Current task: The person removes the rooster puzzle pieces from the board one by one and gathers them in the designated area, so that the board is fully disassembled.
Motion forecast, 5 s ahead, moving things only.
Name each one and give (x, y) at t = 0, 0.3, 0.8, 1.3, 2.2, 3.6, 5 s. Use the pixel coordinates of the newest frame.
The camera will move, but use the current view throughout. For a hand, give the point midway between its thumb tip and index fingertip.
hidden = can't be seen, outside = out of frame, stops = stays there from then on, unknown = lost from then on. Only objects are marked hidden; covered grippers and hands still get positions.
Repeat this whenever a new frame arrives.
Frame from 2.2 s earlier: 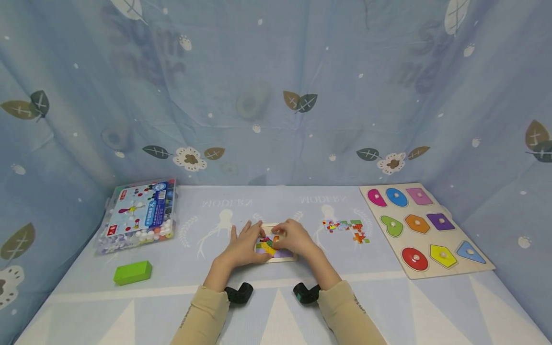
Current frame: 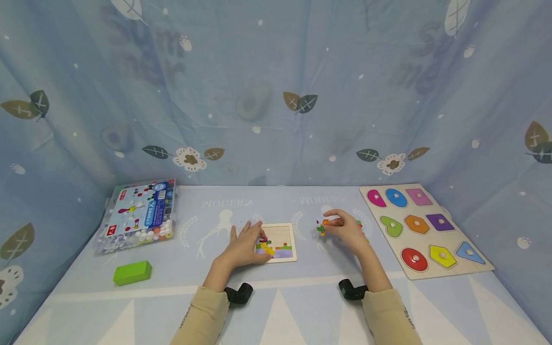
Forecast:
green and orange rooster body puzzle piece: (322, 228) (331, 226) (342, 228) (344, 235) (347, 239) hidden (348, 240)
right hand: (322, 222) (332, 220) (344, 220) (346, 229) (346, 227) (304, 215) (263, 231)

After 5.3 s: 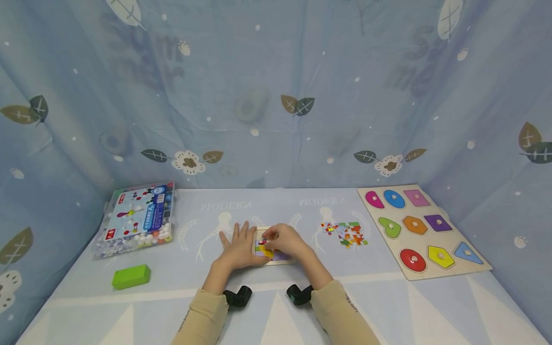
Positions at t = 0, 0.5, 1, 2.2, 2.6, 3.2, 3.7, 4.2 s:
purple rooster tail puzzle piece: (262, 241) (263, 241) (266, 233) (299, 227) (311, 226) (328, 226) (330, 236) (330, 238)
right hand: (260, 243) (261, 244) (265, 233) (301, 225) (313, 224) (331, 219) (331, 231) (331, 233)

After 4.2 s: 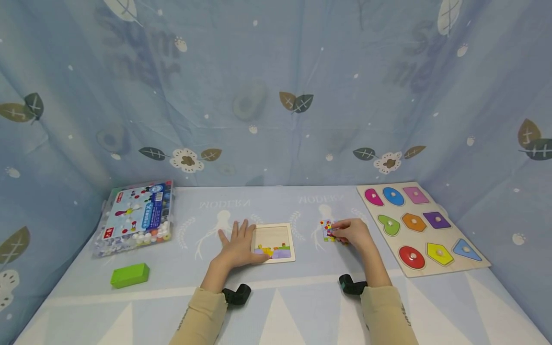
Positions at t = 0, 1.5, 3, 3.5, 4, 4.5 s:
green and lavender corner puzzle piece: (283, 252) (283, 252) (284, 252) (285, 249) (306, 236) (327, 234)
right hand: (330, 230) (290, 234) (280, 254) (282, 247) (304, 234) (329, 232)

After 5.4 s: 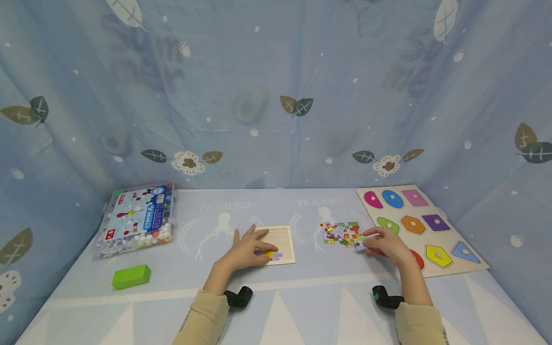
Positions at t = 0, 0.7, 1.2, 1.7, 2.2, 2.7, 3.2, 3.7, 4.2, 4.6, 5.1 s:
yellow and lavender edge puzzle piece: (273, 255) (273, 255) (273, 255) (273, 255) (273, 255) (273, 255) (271, 255) (271, 255) (271, 254) (283, 240) (313, 236)
right hand: (361, 240) (366, 249) (358, 237) (335, 229) (305, 228) (284, 238) (273, 253) (273, 258) (273, 252) (285, 239) (315, 233)

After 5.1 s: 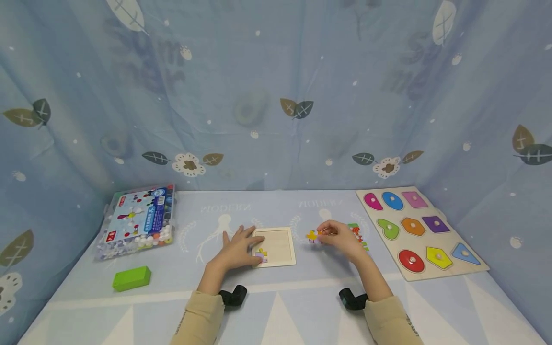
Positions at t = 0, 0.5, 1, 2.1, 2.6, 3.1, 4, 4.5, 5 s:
yellow and lavender edge puzzle piece: (313, 238) (336, 238) (346, 248) (348, 253) stops
right hand: (315, 235) (339, 236) (347, 243) (348, 238) (329, 230) (300, 230) (264, 247) (258, 256) (259, 253)

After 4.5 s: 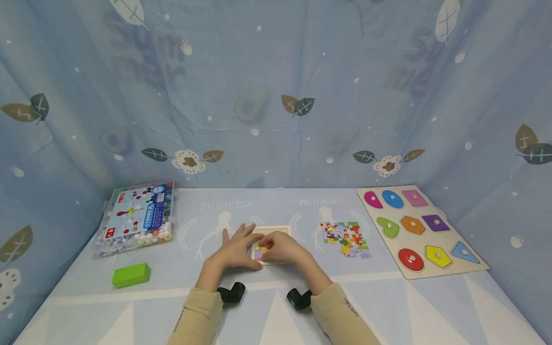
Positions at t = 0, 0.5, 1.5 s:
lavender corner puzzle piece with yellow tab: (260, 254) (261, 252) (307, 237)
right hand: (257, 254) (258, 250) (305, 233)

